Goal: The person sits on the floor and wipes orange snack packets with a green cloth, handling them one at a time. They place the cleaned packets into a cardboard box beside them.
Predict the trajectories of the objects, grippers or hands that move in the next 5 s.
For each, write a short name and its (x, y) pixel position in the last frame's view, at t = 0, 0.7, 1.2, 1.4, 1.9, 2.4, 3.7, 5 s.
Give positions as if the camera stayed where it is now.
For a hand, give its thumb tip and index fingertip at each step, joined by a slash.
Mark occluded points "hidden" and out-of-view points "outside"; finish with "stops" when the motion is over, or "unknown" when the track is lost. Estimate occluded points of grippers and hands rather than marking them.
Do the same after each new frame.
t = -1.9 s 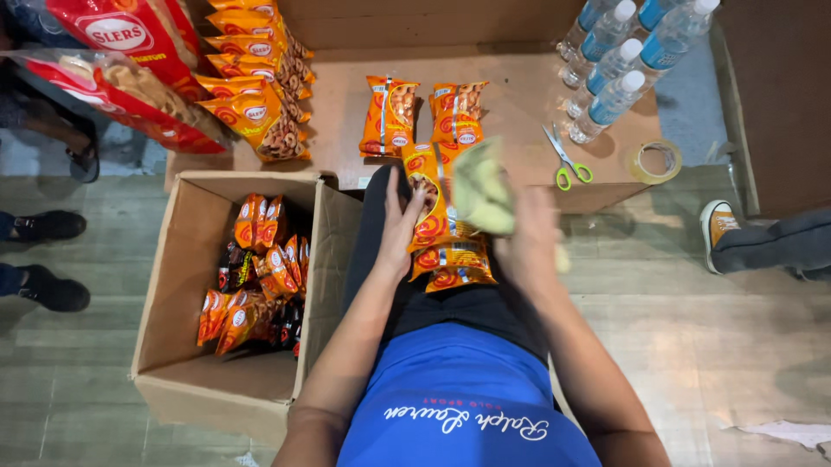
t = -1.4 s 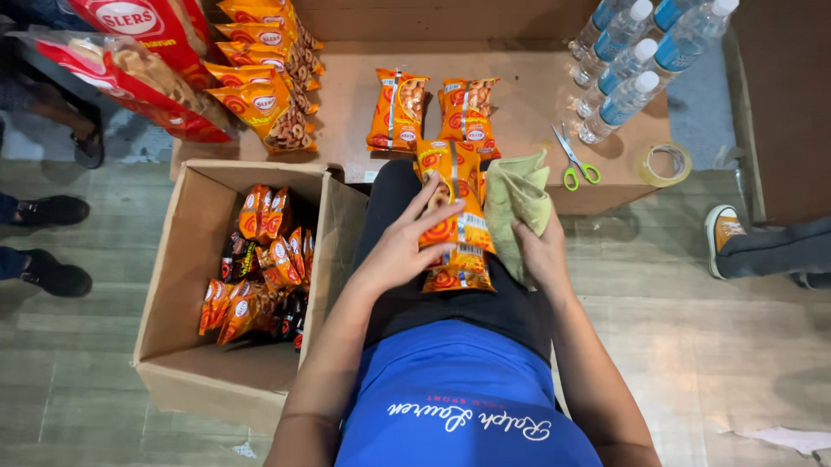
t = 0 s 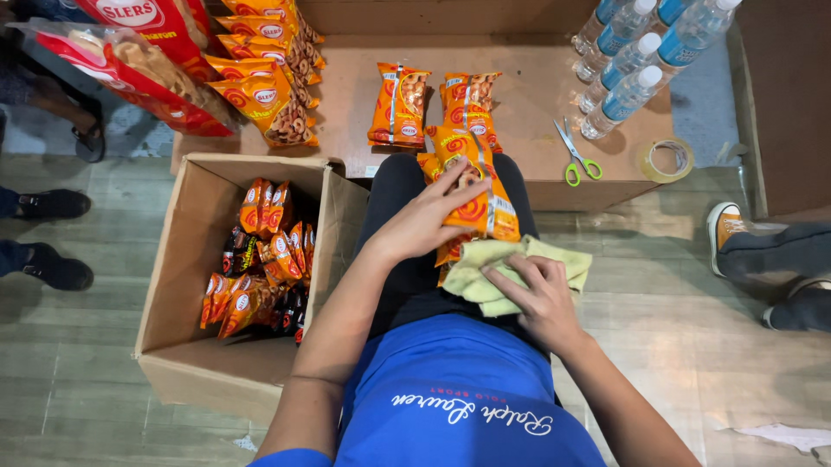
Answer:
green cloth: (509, 272) (502, 240) (486, 252) (497, 272) (506, 284) (518, 247) (503, 267) (494, 121)
bunch of three orange snack packets: (470, 195) (470, 183) (472, 187) (474, 195) (475, 203) (492, 183) (511, 164) (483, 220)
left hand: (473, 236)/(493, 188) (474, 192)/(493, 173) (476, 192)/(495, 173) (480, 193)/(497, 174) (493, 186)/(505, 169) (476, 263)/(525, 173) (527, 196)/(544, 147) (463, 317)/(485, 271)
right hand: (522, 288)/(486, 279) (458, 246)/(444, 241) (482, 271)/(453, 257) (484, 293)/(457, 281) (498, 303)/(469, 291) (529, 254)/(532, 241) (490, 290)/(467, 279) (494, 147)/(498, 124)

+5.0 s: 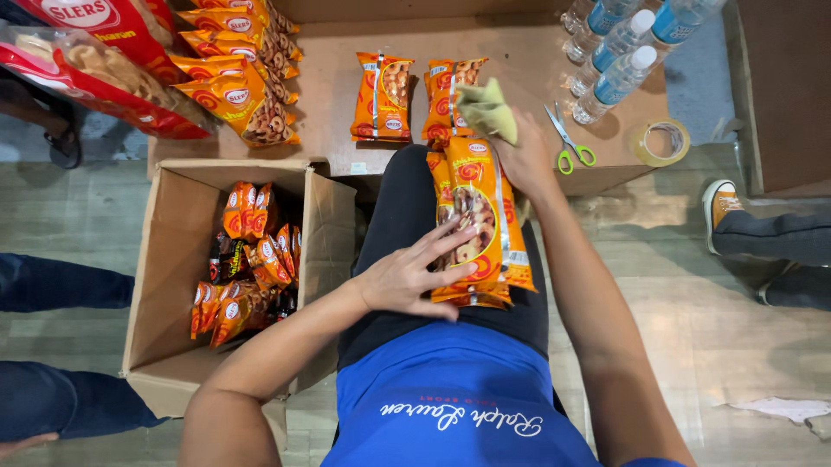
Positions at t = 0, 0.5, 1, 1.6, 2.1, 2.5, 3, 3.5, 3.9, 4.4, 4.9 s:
green cloth: (487, 113) (526, 167) (601, 143) (497, 259) (541, 208) (590, 177) (595, 183) (594, 184) (525, 202) (502, 259) (521, 301)
bunch of three orange snack packets: (478, 223) (470, 228) (487, 218) (488, 204) (480, 234) (488, 230) (488, 232) (488, 233) (483, 233) (488, 217) (491, 230)
left hand: (460, 325)/(482, 277) (484, 227)/(455, 203) (465, 210)/(486, 213) (455, 193)/(481, 202) (458, 218)/(485, 220) (455, 217)/(488, 217) (454, 219)/(486, 218) (455, 222)/(484, 221) (456, 214)/(483, 217) stops
right hand: (487, 141)/(491, 115) (518, 194)/(528, 166) (606, 185)/(620, 139) (515, 294)/(498, 263) (565, 221)/(563, 201) (579, 191)/(602, 178) (592, 195)/(605, 183) (593, 199)/(606, 183) (533, 222)/(539, 205) (508, 287)/(504, 267) (526, 323)/(527, 302)

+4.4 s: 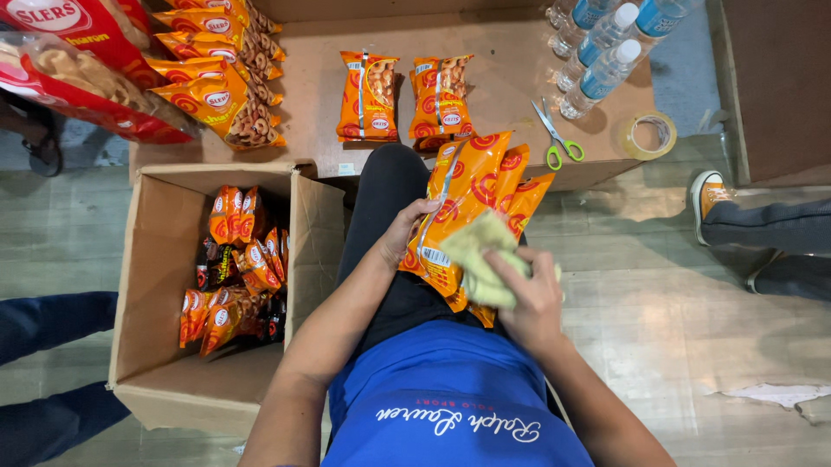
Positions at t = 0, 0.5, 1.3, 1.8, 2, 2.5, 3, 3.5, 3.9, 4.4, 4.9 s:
green cloth: (487, 257) (510, 299) (562, 265) (593, 245) (626, 235) (562, 266) (564, 202) (546, 190) (562, 167) (551, 248) (538, 252)
bunch of three orange snack packets: (473, 214) (476, 228) (546, 217) (544, 202) (531, 209) (539, 203) (526, 235) (527, 239) (542, 239) (497, 214) (495, 196)
left hand: (441, 207)/(467, 212) (444, 213)/(468, 218) (509, 245)/(506, 145) (540, 293)/(504, 154) (523, 284)/(488, 157) (526, 260)/(504, 160) (530, 276)/(524, 171) (521, 278)/(519, 185) (524, 297)/(531, 193) (503, 220)/(488, 164) (499, 168)/(478, 137)
right hand: (494, 284)/(489, 264) (513, 320)/(513, 299) (581, 213)/(574, 198) (558, 259)/(580, 244) (602, 259)/(632, 239) (617, 323)/(538, 265) (571, 232)/(523, 200) (628, 215)/(534, 183) (584, 205)/(551, 170) (526, 243)/(533, 197) (530, 295)/(540, 247)

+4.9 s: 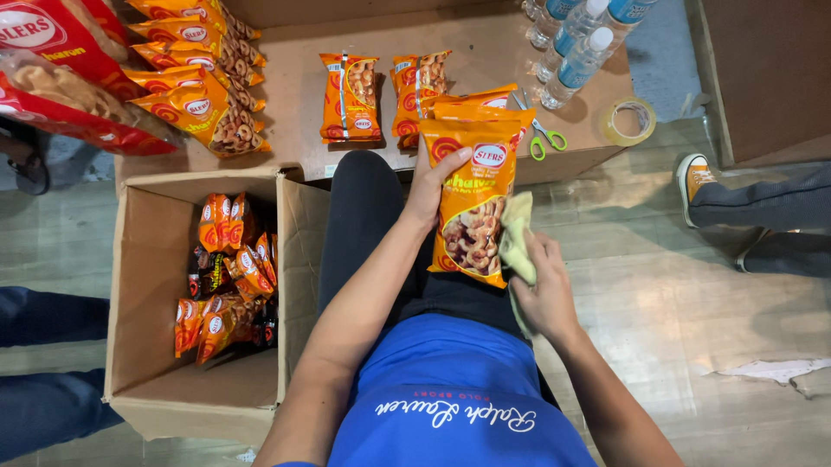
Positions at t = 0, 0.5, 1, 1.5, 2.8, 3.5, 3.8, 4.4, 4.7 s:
green cloth: (518, 240) (519, 208) (551, 161) (504, 247) (474, 288) stops
bunch of three orange snack packets: (474, 188) (475, 187) (485, 173) (488, 144) (464, 177) (466, 195) (467, 194) (465, 192) (471, 184)
left hand: (475, 159)/(453, 131) (482, 153)/(464, 131) (512, 158)/(443, 96) (514, 128)/(449, 81) (434, 132)/(459, 139) (406, 138)/(460, 133) (416, 144)/(462, 140) (429, 132)/(458, 146) (435, 180)/(437, 157)
right hand: (516, 284)/(523, 237) (515, 219)/(519, 176) (555, 174)/(561, 137) (482, 279)/(451, 265) (513, 246)/(503, 218) (518, 183)/(536, 151) (479, 223)/(504, 178) (478, 212)/(499, 176) (485, 204)/(503, 178)

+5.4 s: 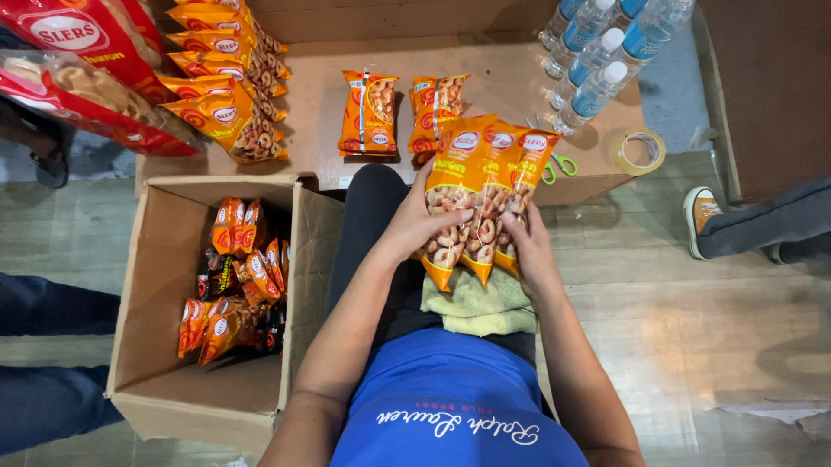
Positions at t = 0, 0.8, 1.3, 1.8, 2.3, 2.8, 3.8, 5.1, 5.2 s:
green cloth: (480, 304) (480, 304) (480, 304) (480, 304) (480, 304) (480, 304) (480, 304) (550, 301) (576, 235)
bunch of three orange snack packets: (484, 198) (491, 180) (471, 92) outside (461, 12) (454, 13) (451, 31) stops
stack of small orange snack packets: (436, 112) (436, 112) (436, 112) (436, 112) (436, 112) (436, 112) (424, 63) (471, 172) (476, 175)
left hand: (481, 226)/(445, 164) (505, 239)/(453, 144) (477, 157)/(433, 71) (487, 40)/outside (474, 39)/outside (462, 44)/outside (453, 81)/(425, 86) (477, 190)/(480, 157) (514, 202)/(489, 153)
right hand: (505, 218)/(522, 196) (520, 182)/(503, 185) (486, 113)/(476, 99) (498, 4)/outside (483, 17)/(473, 9) (479, 8)/(465, 5) (442, 80)/(449, 80) (568, 298)/(554, 252) (574, 238)/(595, 170)

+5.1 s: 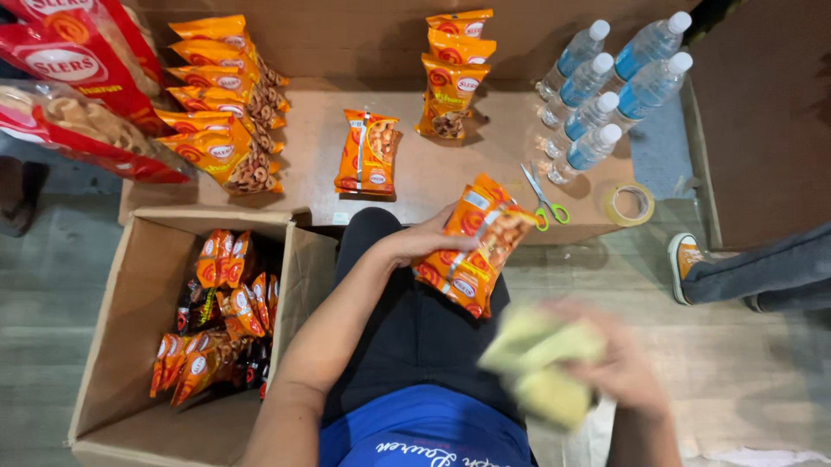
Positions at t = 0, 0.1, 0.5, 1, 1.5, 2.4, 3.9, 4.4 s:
green cloth: (545, 362) (571, 295) (485, 209) (495, 211) (494, 207) (505, 222) (528, 346) (527, 246)
stack of small orange snack packets: (476, 245) (482, 250) (459, 269) (460, 261) (469, 256) (470, 251) (500, 266) (494, 262)
left hand: (478, 251)/(480, 212) (515, 269)/(489, 209) (479, 265)/(468, 206) (446, 268)/(443, 262) (450, 276)/(453, 264) (444, 277)/(441, 280) (473, 254)/(487, 243) (462, 239)/(496, 245)
right hand: (566, 371)/(553, 320) (572, 307)/(594, 240) (462, 249)/(483, 207) (477, 240)/(491, 220) (471, 207)/(494, 192) (483, 190)/(494, 194) (541, 355)/(542, 317) (529, 269)/(542, 246)

